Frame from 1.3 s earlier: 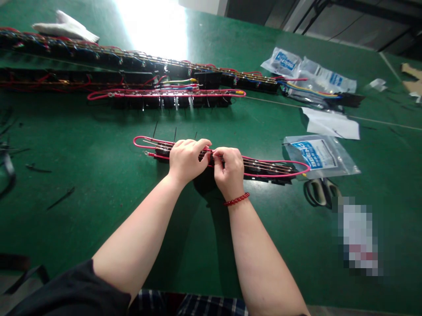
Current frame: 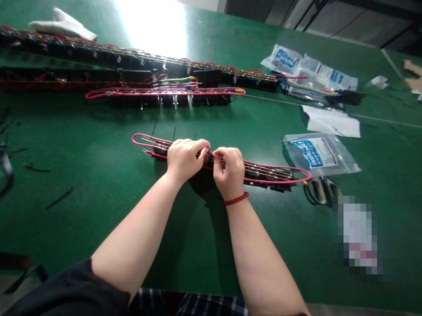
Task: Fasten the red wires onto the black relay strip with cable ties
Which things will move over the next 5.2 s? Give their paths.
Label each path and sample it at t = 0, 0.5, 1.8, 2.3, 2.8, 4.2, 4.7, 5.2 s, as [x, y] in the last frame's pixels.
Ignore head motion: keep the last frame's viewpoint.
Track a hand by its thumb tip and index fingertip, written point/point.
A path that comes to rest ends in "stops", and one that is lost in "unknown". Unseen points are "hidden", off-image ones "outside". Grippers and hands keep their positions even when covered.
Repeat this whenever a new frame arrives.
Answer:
black cable tie: hidden hidden hidden [212, 147] [213, 143] [192, 130] stops
left hand: [205, 148]/[207, 149] [206, 151]/[209, 151] [206, 150]/[206, 151] [203, 152]/[209, 153] [206, 151]/[208, 152] [217, 165]/[211, 152] [214, 164]/[211, 154] [212, 161]/[212, 154]
right hand: [216, 154]/[213, 156] [218, 153]/[214, 154] [218, 154]/[214, 154] [221, 157]/[215, 155] [221, 157]/[214, 154] [231, 158]/[223, 153] [228, 154]/[221, 152] [223, 156]/[218, 155]

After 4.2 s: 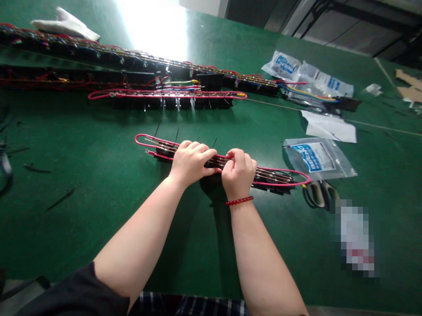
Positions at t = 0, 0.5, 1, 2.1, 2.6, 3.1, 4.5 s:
black relay strip with red wires: [220, 166] [219, 165] [219, 166] [202, 154] stops
black cable tie: hidden hidden hidden hidden [242, 211] [237, 206] [206, 148]
left hand: [220, 168]/[213, 155] [216, 167]/[213, 156] [215, 164]/[215, 157] [211, 156]/[216, 148] [212, 156]/[215, 151] [212, 157]/[215, 151] [208, 141]/[207, 151]
right hand: [233, 161]/[225, 156] [230, 158]/[223, 155] [225, 159]/[220, 158] [234, 162]/[225, 158] [264, 174]/[264, 172] [244, 214]/[246, 220] [210, 159]/[211, 156]

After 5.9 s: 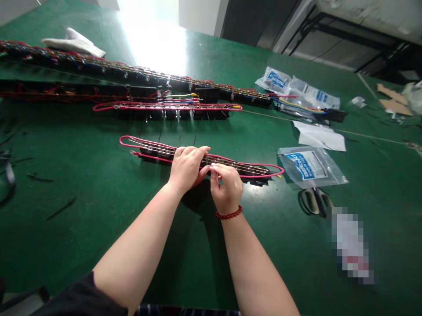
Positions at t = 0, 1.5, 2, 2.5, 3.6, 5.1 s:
left hand: [209, 164]/[209, 149] [205, 167]/[211, 149] [208, 166]/[210, 153] [210, 167]/[209, 160] [211, 166]/[211, 159] [212, 167]/[213, 161]
right hand: [213, 171]/[210, 168] [209, 169]/[206, 169] [211, 167]/[209, 167] [214, 166]/[213, 165] [216, 165]/[216, 164] [218, 165]/[218, 163]

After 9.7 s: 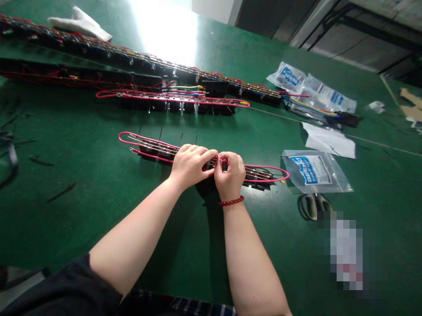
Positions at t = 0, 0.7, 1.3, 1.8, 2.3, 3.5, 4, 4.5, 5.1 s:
black cable tie: [218, 159] [218, 160] [219, 159] [220, 159] [216, 159] [214, 159] [213, 159] [211, 159] [209, 159]
left hand: [214, 165]/[215, 155] [213, 165]/[214, 156] [214, 165]/[212, 158] [214, 164]/[215, 156] [212, 163]/[213, 156] [213, 163]/[213, 156] [211, 157]/[213, 157] stops

